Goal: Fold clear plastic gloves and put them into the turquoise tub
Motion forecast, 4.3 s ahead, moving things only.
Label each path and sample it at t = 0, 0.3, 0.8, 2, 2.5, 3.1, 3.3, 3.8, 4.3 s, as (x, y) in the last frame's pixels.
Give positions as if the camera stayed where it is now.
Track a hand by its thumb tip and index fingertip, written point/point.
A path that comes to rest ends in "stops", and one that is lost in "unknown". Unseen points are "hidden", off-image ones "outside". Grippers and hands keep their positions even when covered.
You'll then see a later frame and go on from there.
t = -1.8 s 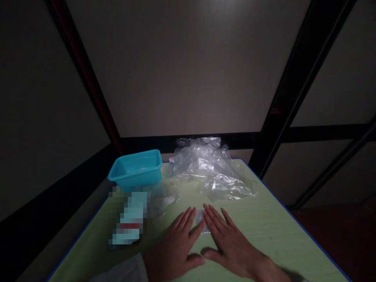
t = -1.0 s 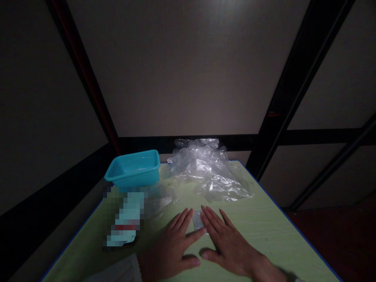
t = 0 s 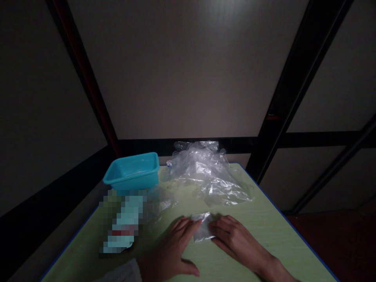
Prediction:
folded clear plastic glove: (203, 227) (203, 227) (202, 225) (205, 229) (205, 226) (209, 223) (209, 220) (209, 222) (212, 221)
turquoise plastic tub: (133, 172) (133, 172) (133, 172) (133, 172) (133, 172) (133, 172) (133, 172) (131, 171) (130, 159)
left hand: (197, 280)/(201, 224) (196, 279)/(201, 222) (194, 239)/(200, 243) (193, 233)/(196, 235) (196, 224)/(192, 226) (155, 191)/(159, 187) (134, 194)/(141, 182) (135, 193)/(139, 180) (132, 174)/(133, 168)
right hand: (211, 239)/(208, 236) (213, 236)/(209, 238) (213, 234)/(211, 241) (211, 229)/(209, 234) (210, 224)/(210, 206) (211, 226)/(204, 218) (210, 223)/(204, 216) stops

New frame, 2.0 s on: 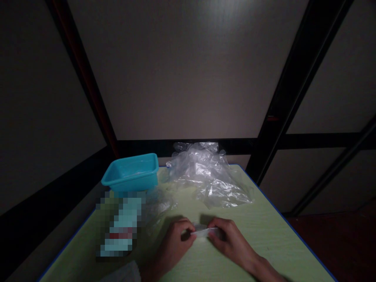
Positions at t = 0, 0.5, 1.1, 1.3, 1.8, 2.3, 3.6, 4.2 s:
folded clear plastic glove: (204, 232) (204, 229) (209, 226) (208, 222) (208, 225) (211, 224) (189, 209) (184, 208)
turquoise plastic tub: (132, 173) (132, 173) (132, 173) (132, 173) (130, 172) (129, 160) (204, 218) (203, 216)
left hand: (192, 236)/(195, 238) (195, 226)/(191, 229) (153, 193)/(158, 188) (132, 196)/(139, 184) (134, 194)/(137, 182) (130, 175)/(132, 169) (180, 230)/(186, 227) (179, 231)/(185, 223)
right hand: (211, 232)/(208, 237) (210, 227)/(209, 209) (210, 229)/(204, 221) (210, 226)/(204, 219) (209, 227)/(204, 220) (211, 225)/(206, 219) (199, 205)/(192, 205) (199, 210)/(185, 207)

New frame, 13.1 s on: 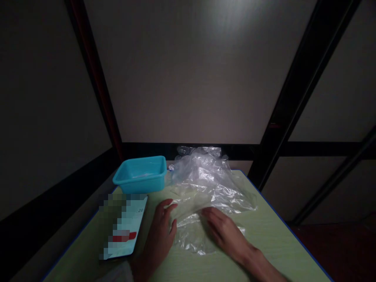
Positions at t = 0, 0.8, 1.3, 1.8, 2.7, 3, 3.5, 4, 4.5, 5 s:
loose clear plastic glove: (197, 227) (197, 233) (193, 232) (192, 233) (196, 236) (195, 237) (194, 238) (197, 237) (199, 235) (198, 233)
left hand: (170, 219)/(177, 207) (183, 263)/(186, 216) (178, 231)/(185, 213) (173, 259)/(180, 215) (191, 242)/(195, 217) (188, 244)/(194, 217) (179, 237)/(184, 214) (178, 236)/(185, 218) (176, 240)/(185, 222) (176, 233)/(180, 237)
right hand: (210, 223)/(197, 214) outside/(199, 217) (196, 260)/(189, 223) outside/(190, 231) (191, 243)/(188, 214) (191, 241)/(189, 212) (196, 242)/(195, 212) (200, 231)/(198, 208) (218, 202)/(218, 209) (209, 209)/(205, 203)

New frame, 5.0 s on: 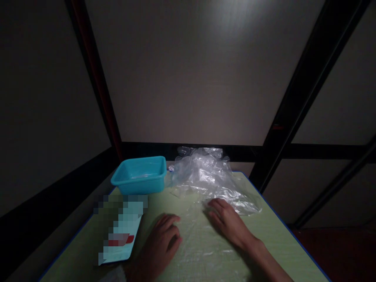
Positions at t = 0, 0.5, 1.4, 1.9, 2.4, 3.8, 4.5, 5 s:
loose clear plastic glove: (197, 238) (193, 237) (191, 240) (189, 242) (191, 244) (195, 242) (192, 242) (194, 238)
left hand: (175, 237)/(179, 242) (169, 227)/(176, 210) (172, 220)/(176, 225) (163, 220)/(170, 224) (153, 222)/(163, 223) (169, 220)/(169, 225) (171, 222)/(171, 228) (164, 214)/(166, 221)
right hand: (210, 213)/(206, 206) (200, 224)/(193, 209) (201, 220)/(200, 226) (204, 227)/(199, 233) (216, 226)/(207, 229) (221, 220)/(219, 216) (209, 225)/(201, 208) (222, 209)/(212, 201)

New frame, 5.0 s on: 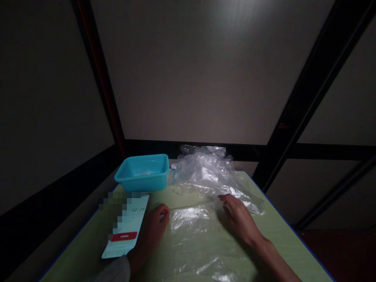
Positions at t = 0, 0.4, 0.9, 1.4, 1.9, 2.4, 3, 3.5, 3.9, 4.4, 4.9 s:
loose clear plastic glove: (197, 237) (198, 240) (198, 237) (196, 232) (196, 231) (197, 231) (201, 245) (203, 245) (206, 248) (203, 248) (202, 249)
left hand: (166, 212)/(168, 219) (177, 230)/(186, 230) (189, 262)/(199, 274) (189, 263)/(196, 273) (187, 274)/(200, 271) (185, 257)/(199, 246) (187, 253)/(200, 241) (178, 242)/(191, 234) outside (179, 239)/(192, 225) (175, 232)/(187, 222)
right hand: (225, 208)/(215, 200) outside/(224, 274) (240, 272)/(229, 277) (215, 231)/(205, 224) (213, 233)/(205, 235) (225, 229)/(212, 224) (228, 231)/(208, 212) (229, 230)/(209, 209) (226, 230)/(203, 209) (236, 217)/(220, 201) (232, 225)/(215, 208)

